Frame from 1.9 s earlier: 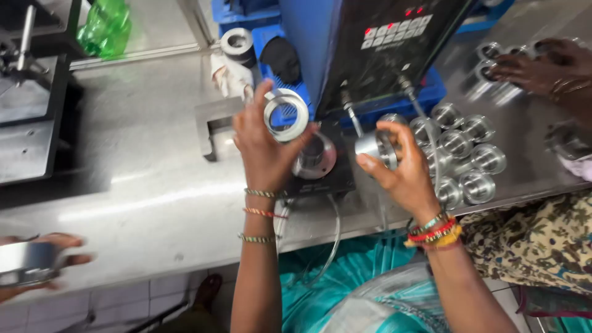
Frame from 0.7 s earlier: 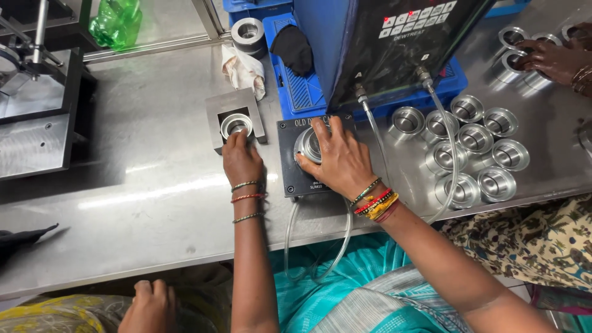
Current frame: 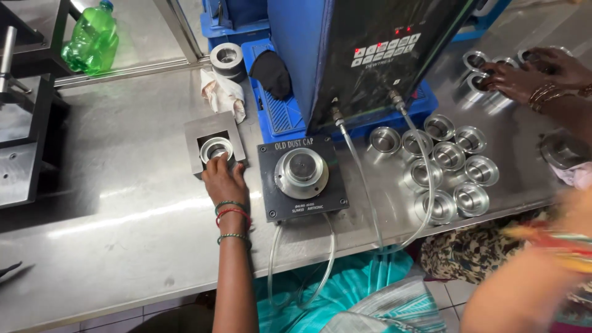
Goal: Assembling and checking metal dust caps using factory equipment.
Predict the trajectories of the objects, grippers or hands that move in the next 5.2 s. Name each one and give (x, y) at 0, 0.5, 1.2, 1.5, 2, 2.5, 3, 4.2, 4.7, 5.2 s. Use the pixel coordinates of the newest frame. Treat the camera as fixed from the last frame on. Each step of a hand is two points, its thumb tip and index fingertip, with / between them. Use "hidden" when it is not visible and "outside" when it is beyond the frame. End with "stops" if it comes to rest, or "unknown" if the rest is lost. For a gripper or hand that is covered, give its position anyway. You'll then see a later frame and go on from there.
shiny metal dust cap: (216, 151) (216, 150) (217, 164) (215, 205) (114, 259) stops
shiny metal dust cap: (302, 167) (302, 167) (302, 167) (302, 167) (302, 167) (299, 155) (229, 185) (219, 160) (197, 189) (162, 236)
shiny metal dust cap: (384, 141) (384, 141) (375, 178) (373, 184) (380, 178) (370, 157) (301, 164) (299, 166) stops
shiny metal dust cap: (424, 174) (424, 174) (424, 174) (424, 174) (424, 174) (424, 174) (424, 174) (423, 173) (387, 186) (382, 181)
left hand: (239, 165)/(226, 152) (241, 164)/(228, 151) (244, 166)/(229, 163) (242, 196)/(222, 199) (332, 178)/(285, 146) (320, 180)/(289, 120) (253, 190)/(218, 165) (244, 168)/(223, 166) (216, 207)/(199, 203) (329, 189)/(289, 148)
right hand: (475, 110)/(477, 95) (459, 134)/(459, 117) (358, 191)/(378, 165) (356, 193)/(378, 164) (360, 185)/(382, 164) (362, 162)/(376, 131) (287, 186)/(290, 145) (388, 178)/(408, 152) (376, 192)/(393, 160) (369, 182)/(390, 165)

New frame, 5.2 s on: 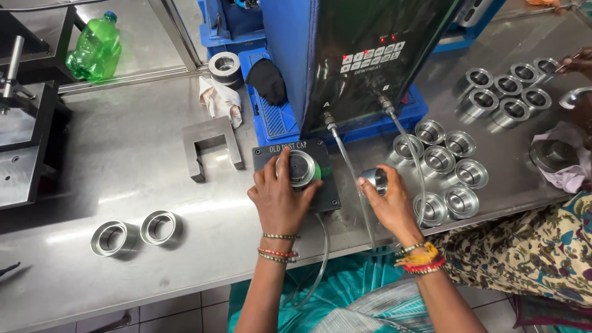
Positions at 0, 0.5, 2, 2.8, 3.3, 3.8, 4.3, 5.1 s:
shiny metal dust cap: (297, 168) (289, 142) (216, 157) (192, 217) (152, 210) stops
shiny metal dust cap: (374, 181) (352, 145) (294, 168) (294, 168) (294, 168) (298, 165) (298, 159) (233, 185)
shiny metal dust cap: (407, 148) (407, 148) (404, 148) (374, 190) (367, 186) (389, 171) (365, 160) (293, 168)
left hand: (321, 186)/(283, 147) (306, 173)/(281, 122) (234, 171)/(225, 161) (215, 210)/(168, 205) (252, 177)/(226, 159) (321, 178)/(284, 139) (317, 179)/(289, 126) (249, 197)/(226, 170)
right hand: (361, 182)/(381, 166) (337, 156)/(354, 120) (381, 171)/(397, 148) (353, 199)/(378, 170) (351, 194)/(372, 168) (375, 169)/(395, 153) (350, 172)/(369, 135) (283, 189)/(292, 146)

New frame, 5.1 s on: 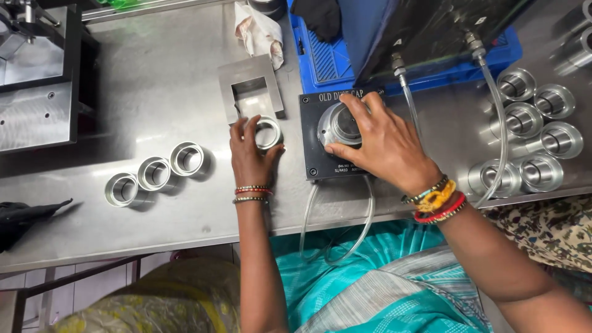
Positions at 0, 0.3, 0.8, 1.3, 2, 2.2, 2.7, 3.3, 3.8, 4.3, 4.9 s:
shiny metal dust cap: (265, 134) (253, 109) (251, 99) (253, 106) (214, 185) stops
shiny metal dust cap: (346, 124) (349, 122) (350, 119) (350, 119) (350, 119) (350, 122) (360, 126) (357, 120) (246, 127) (253, 125) (251, 95)
shiny metal dust cap: (499, 178) (499, 178) (499, 178) (499, 178) (471, 168) (474, 167) (566, 147) (456, 125) (347, 116) (339, 119) (352, 123)
left hand: (283, 149)/(258, 117) (265, 129)/(263, 117) (257, 115)/(258, 102) (271, 114)/(251, 119) (273, 146)/(265, 128) (370, 138)/(327, 98) (369, 148)/(332, 86) (375, 139)/(334, 75) (274, 132)/(227, 103) (276, 137)/(255, 119) (268, 113)/(262, 97)
right hand: (330, 149)/(345, 95) (359, 149)/(371, 106) (462, 159)/(466, 140) (533, 157)/(540, 153) (441, 174)/(480, 146) (451, 172)/(485, 147) (546, 140)/(578, 121) (433, 135)/(474, 80) (326, 137)/(348, 86) (317, 137)/(340, 92) (355, 150)/(373, 105)

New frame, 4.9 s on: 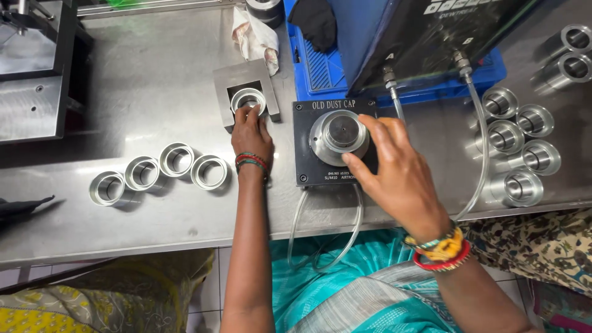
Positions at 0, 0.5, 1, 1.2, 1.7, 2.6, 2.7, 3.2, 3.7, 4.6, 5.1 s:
shiny metal dust cap: (248, 103) (245, 114) (222, 157) (199, 157) (184, 164) stops
shiny metal dust cap: (343, 131) (339, 128) (339, 128) (339, 128) (339, 128) (342, 133) (346, 126) (249, 132) (250, 114) (254, 139) (215, 179)
shiny metal dust cap: (522, 187) (522, 187) (522, 187) (522, 187) (488, 175) (531, 159) (488, 143) (334, 131) (338, 133) (331, 127) (331, 127)
shiny metal dust cap: (504, 137) (504, 137) (504, 137) (504, 137) (504, 137) (504, 137) (504, 137) (504, 137) (504, 137) (504, 137) (481, 160)
left hand: (263, 120)/(258, 105) (269, 126)/(251, 126) (239, 156)/(211, 155) (215, 158)/(185, 147) (309, 136)/(286, 110) (353, 158)/(334, 98) (356, 151)/(340, 89) (271, 143)/(239, 112) (256, 134)/(252, 115) (271, 146)/(249, 147) (254, 168)/(248, 145)
right hand: (346, 157)/(364, 115) (413, 171)/(422, 146) (563, 154)/(571, 145) (570, 166)/(582, 161) (460, 181)/(506, 151) (533, 152)/(533, 136) (487, 149)/(492, 117) (319, 154)/(331, 103) (334, 160)/(344, 113) (478, 146)/(498, 132) (452, 168)/(496, 139)

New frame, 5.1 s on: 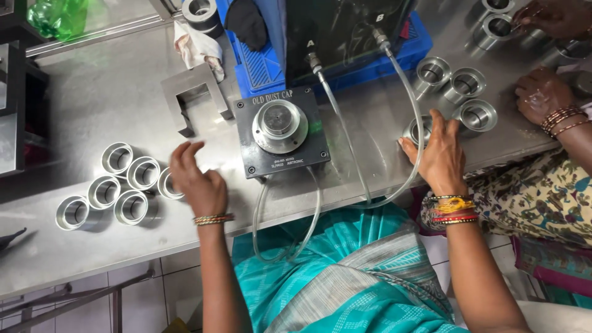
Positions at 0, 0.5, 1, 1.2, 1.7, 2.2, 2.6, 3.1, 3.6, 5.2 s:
shiny metal dust cap: (278, 119) (282, 119) (283, 116) (275, 111) (191, 131) (206, 121) (197, 106) (195, 104) (197, 152) (42, 181)
shiny metal dust cap: (421, 130) (430, 132) (456, 105) (379, 104) (264, 120) (276, 120) (281, 120) (281, 120) (281, 120) (287, 122)
shiny metal dust cap: (477, 116) (477, 116) (477, 116) (477, 116) (477, 116) (477, 116) (477, 116) (477, 116) (477, 116) (458, 134)
left hand: (212, 167)/(202, 146) (302, 139)/(270, 92) (306, 137)/(269, 86) (300, 134)/(258, 74) (221, 136)/(178, 111) (232, 137)/(212, 120) (215, 125)/(216, 112) (182, 201)/(170, 181) (161, 206)/(172, 183) (132, 197)/(128, 170)
right hand: (402, 142)/(436, 108) (410, 137)/(438, 114) (445, 107)/(458, 81) (370, 117)/(379, 76) (254, 141)/(257, 93) (264, 144)/(271, 95) (310, 127)/(313, 104) (335, 131)/(338, 118) (383, 130)/(387, 121) (439, 146)/(455, 136)

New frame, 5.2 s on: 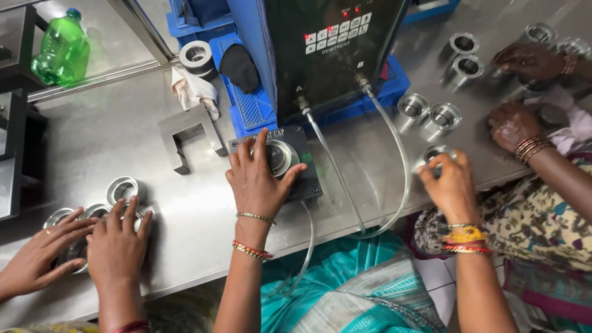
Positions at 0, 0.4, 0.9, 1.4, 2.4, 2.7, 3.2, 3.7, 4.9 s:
shiny metal dust cap: (277, 157) (274, 165) (276, 159) (277, 161) (271, 162) (227, 137) (204, 180) (194, 150) (196, 194)
shiny metal dust cap: (438, 159) (420, 169) (411, 164) (429, 157) (388, 147) (302, 158) (266, 157) (267, 159) (272, 162)
left hand: (128, 237)/(125, 210) (293, 172)/(265, 141) (292, 174)/(269, 137) (298, 175)/(260, 135) (296, 175)/(255, 136) (266, 150)/(210, 116) (232, 183)/(198, 165) (214, 164)/(212, 157) (226, 191)/(207, 195)
right hand: (421, 170)/(435, 160) (400, 176)/(425, 148) (394, 178)/(415, 147) (410, 160)/(434, 144) (382, 140)/(378, 128) (285, 173)/(294, 133) (254, 176)/(259, 136) (267, 183)/(271, 142) (362, 163)/(366, 148)

